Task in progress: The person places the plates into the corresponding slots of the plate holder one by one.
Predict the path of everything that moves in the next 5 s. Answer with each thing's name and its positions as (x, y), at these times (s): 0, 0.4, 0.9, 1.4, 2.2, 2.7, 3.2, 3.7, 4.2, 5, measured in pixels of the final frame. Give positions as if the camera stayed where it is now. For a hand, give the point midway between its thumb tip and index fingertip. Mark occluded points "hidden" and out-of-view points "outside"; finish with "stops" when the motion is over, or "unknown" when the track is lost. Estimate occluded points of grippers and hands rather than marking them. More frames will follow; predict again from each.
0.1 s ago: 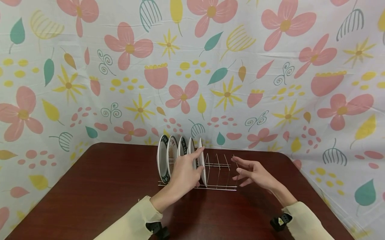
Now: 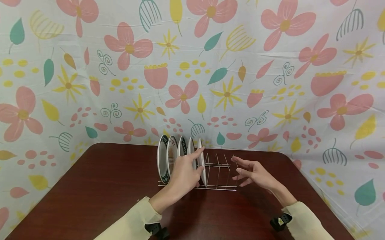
white plate with orange sunburst and red characters: (202, 163) (202, 162) (202, 162) (202, 162) (202, 164) (202, 165) (198, 165) (196, 165) (196, 165) (192, 167)
metal wire plate rack: (199, 175) (199, 175) (199, 175) (199, 175) (198, 175) (198, 177) (194, 179) (192, 179) (192, 179) (189, 181)
left hand: (211, 156) (205, 163) (161, 175) (161, 182) (167, 185) (169, 180) (165, 173) (165, 173) (215, 192) unknown
right hand: (241, 163) (242, 162) (244, 156) (240, 155) (241, 157) (243, 161) (241, 170) (237, 167) (229, 165) (224, 179)

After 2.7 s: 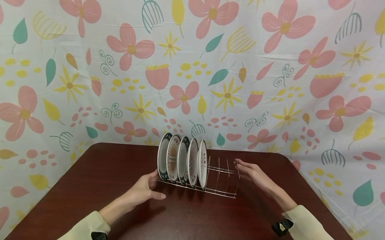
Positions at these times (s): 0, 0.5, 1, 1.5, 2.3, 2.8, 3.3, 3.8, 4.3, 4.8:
white plate with orange sunburst and red characters: (203, 165) (199, 165) (197, 165) (197, 165) (193, 167) (190, 167) (190, 170) (190, 172) (191, 172) hidden
metal wire plate rack: (199, 177) (195, 179) (193, 179) (193, 179) (190, 181) (188, 182) (189, 185) (191, 187) (191, 188) hidden
left hand: (170, 180) (166, 173) (166, 173) (216, 192) unknown
right hand: (243, 161) (241, 170) (237, 167) (230, 165) (224, 179) (220, 184) (216, 190) (210, 198) (209, 199) unknown

